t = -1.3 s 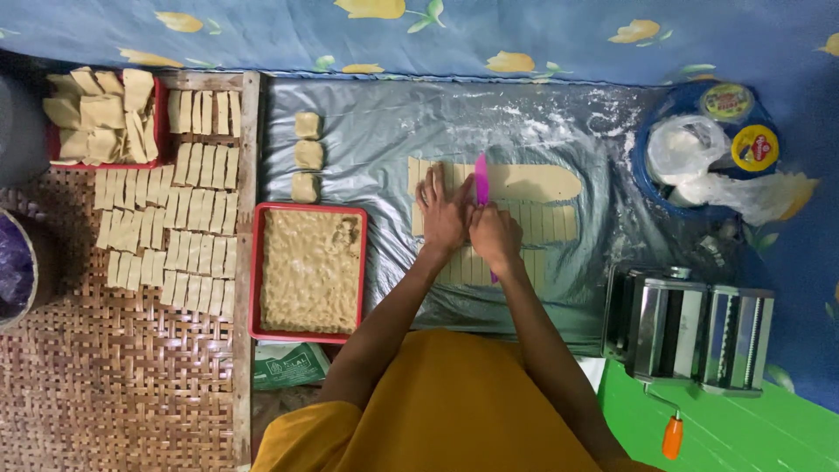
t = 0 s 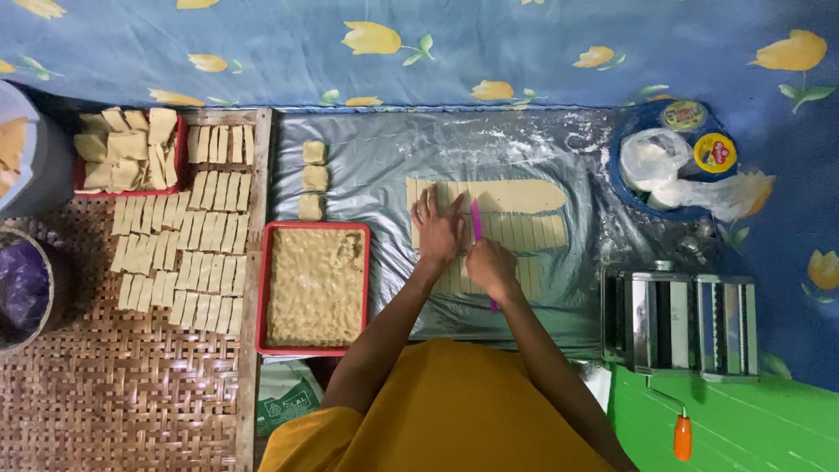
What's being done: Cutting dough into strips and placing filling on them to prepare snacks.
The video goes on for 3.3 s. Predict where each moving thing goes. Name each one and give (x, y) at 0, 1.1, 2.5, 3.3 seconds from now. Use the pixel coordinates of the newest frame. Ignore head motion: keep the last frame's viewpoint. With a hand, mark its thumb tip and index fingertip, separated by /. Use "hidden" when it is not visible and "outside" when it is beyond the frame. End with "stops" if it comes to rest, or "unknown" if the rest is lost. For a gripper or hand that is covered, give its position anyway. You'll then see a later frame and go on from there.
pink plastic knife: (477, 228) (484, 204) (488, 230) (494, 201)
right hand: (467, 251)/(477, 262) (477, 219)/(483, 234) (477, 254)/(482, 262) (491, 216)/(495, 228)

